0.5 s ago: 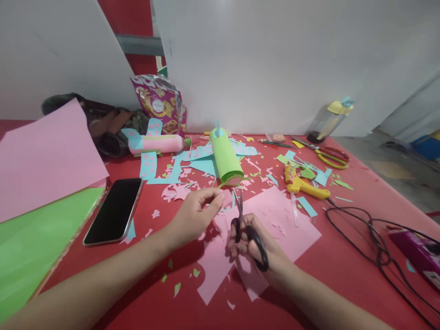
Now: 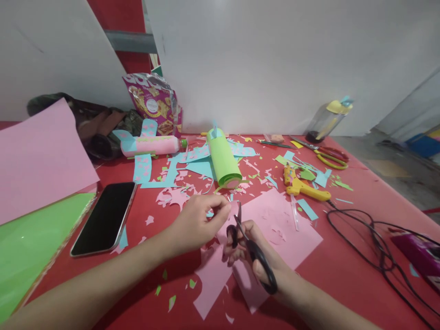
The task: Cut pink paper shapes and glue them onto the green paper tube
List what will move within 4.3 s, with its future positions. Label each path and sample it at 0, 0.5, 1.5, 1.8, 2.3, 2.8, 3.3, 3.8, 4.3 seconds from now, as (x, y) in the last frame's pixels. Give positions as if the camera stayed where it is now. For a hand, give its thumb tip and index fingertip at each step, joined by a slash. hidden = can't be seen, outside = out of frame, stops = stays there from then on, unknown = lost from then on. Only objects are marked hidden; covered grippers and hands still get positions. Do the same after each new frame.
small pink paper piece: (233, 207) (232, 212) (228, 214) (228, 214) (227, 213) (226, 212) (227, 213) (228, 216) (229, 221)
left hand: (229, 205)/(221, 221) (227, 210)/(223, 225) (225, 212)/(216, 228) (224, 211)/(216, 226) (222, 212)/(216, 226) (222, 211)/(213, 225) (225, 209)/(216, 225) (224, 213)/(216, 231) (229, 215)/(222, 235)
right hand: (237, 261)/(235, 238) (252, 264)/(235, 244) (252, 258)/(238, 246) (254, 255)/(239, 246) (250, 253)/(240, 248) (249, 257)/(242, 249) (247, 255)/(242, 247) (248, 253)/(242, 249) (249, 252)/(239, 249)

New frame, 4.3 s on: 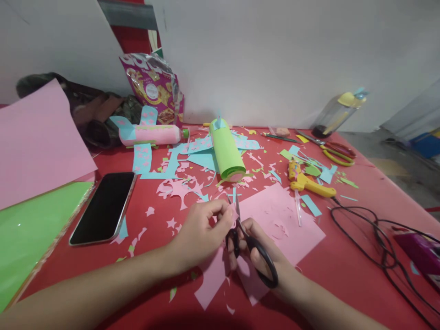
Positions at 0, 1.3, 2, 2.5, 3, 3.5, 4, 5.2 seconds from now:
black-handled scissors: (241, 229) (241, 242) (241, 243) (241, 243) (245, 230) (262, 218) (261, 218) (243, 231)
small pink paper piece: (233, 215) (234, 216) (235, 217) (235, 218) (235, 221) (245, 231) (243, 230) (232, 203)
left hand: (234, 210)/(226, 230) (232, 214)/(222, 236) (233, 217)/(223, 238) (232, 217)/(224, 238) (233, 218)/(223, 238) (242, 232)/(228, 245) (236, 223)/(229, 238) (228, 202)/(219, 217)
right hand: (255, 249)/(243, 244) (243, 252)/(235, 250) (242, 253)/(234, 249) (237, 253)/(233, 251) (243, 238)/(246, 240) (243, 232)/(260, 219) (243, 231)/(261, 220) (247, 255)/(242, 239)

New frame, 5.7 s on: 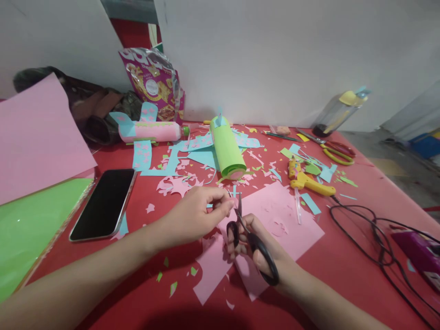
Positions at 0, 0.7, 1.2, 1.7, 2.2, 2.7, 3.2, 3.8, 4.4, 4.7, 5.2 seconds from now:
small pink paper piece: (234, 203) (234, 204) (231, 203) (228, 204) (229, 204) (231, 204) (233, 206) (234, 212) stops
left hand: (232, 202)/(222, 217) (233, 202)/(224, 218) (231, 202)/(220, 219) (228, 205)/(218, 220) (233, 203)/(221, 221) (235, 203)/(224, 220) (236, 207)/(226, 224) (238, 205)/(231, 223) (237, 209)/(233, 232) (236, 209)/(231, 232) (236, 210)/(229, 236)
right hand: (251, 255)/(242, 237) (255, 250)/(242, 237) (257, 250)/(243, 241) (253, 246)/(245, 241) (254, 246)/(246, 241) (256, 247)/(245, 240) (258, 245)/(246, 240) (254, 244)/(244, 238) (250, 248)/(240, 243) (248, 250)/(241, 244) (244, 248)/(238, 246)

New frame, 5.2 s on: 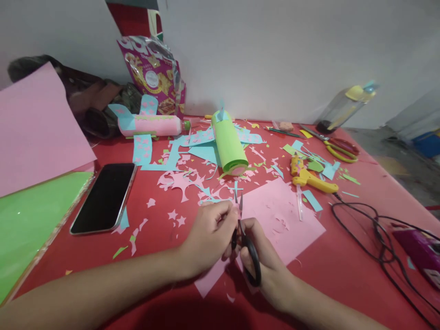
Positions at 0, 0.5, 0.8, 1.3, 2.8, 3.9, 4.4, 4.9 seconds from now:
black-handled scissors: (241, 231) (241, 230) (240, 228) (262, 212) (248, 221) (262, 211) (246, 226) (246, 226)
small pink paper piece: (236, 210) (235, 210) (234, 207) (245, 224) (236, 240) (240, 221) (228, 193) (233, 198)
left hand: (239, 206)/(231, 232) (237, 207)/(227, 229) (235, 206)/(230, 228) (242, 228)/(230, 239) (232, 238)/(219, 246) (241, 216)/(233, 231) (231, 193)/(219, 210) (232, 200)/(222, 215)
right hand: (247, 244)/(240, 242) (242, 244)/(240, 240) (241, 238)/(244, 237) (245, 225)/(262, 217) (232, 242)/(252, 222) (245, 222)/(265, 214) (241, 248)/(246, 232) (243, 247)/(244, 232)

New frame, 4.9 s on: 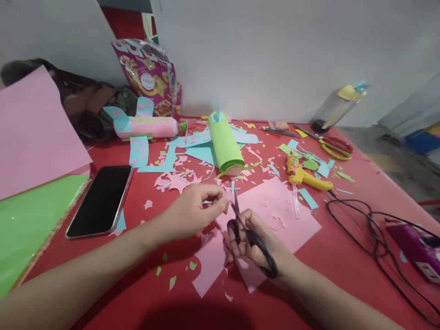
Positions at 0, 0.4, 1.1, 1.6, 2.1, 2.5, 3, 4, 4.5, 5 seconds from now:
small pink paper piece: (229, 197) (229, 198) (228, 198) (227, 198) (227, 198) (229, 200) (229, 203) (231, 211) stops
left hand: (228, 199)/(218, 214) (229, 200)/(221, 215) (227, 201)/(217, 217) (226, 201)/(218, 217) (228, 200)/(217, 217) (230, 199)/(219, 219) (231, 201)/(225, 220) (234, 208)/(229, 231) (231, 210)/(222, 231) (233, 209)/(225, 231)
right hand: (239, 245)/(241, 231) (247, 250)/(243, 232) (255, 249)/(243, 235) (256, 247)/(245, 235) (250, 245)/(246, 236) (251, 243)/(245, 234) (247, 244)/(244, 235) (243, 249)/(239, 242) (240, 247)/(238, 242) (239, 245)/(241, 239)

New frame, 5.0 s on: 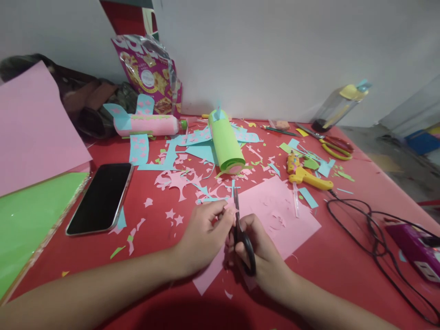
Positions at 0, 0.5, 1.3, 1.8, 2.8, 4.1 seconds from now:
black-handled scissors: (239, 226) (261, 209) (260, 209) (263, 207) (265, 207) (239, 223)
small pink paper piece: (231, 208) (242, 220) (240, 222) (242, 220) (242, 221) (223, 186)
left hand: (234, 208)/(226, 229) (242, 226)/(235, 246) (234, 215)/(226, 230) (239, 219)/(228, 232) (238, 220)/(228, 233) (220, 189)/(211, 204)
right hand: (240, 243)/(241, 238) (243, 223)/(261, 214) (241, 225)/(259, 214) (245, 219)/(263, 213) (244, 217)/(263, 211) (247, 243)/(243, 232)

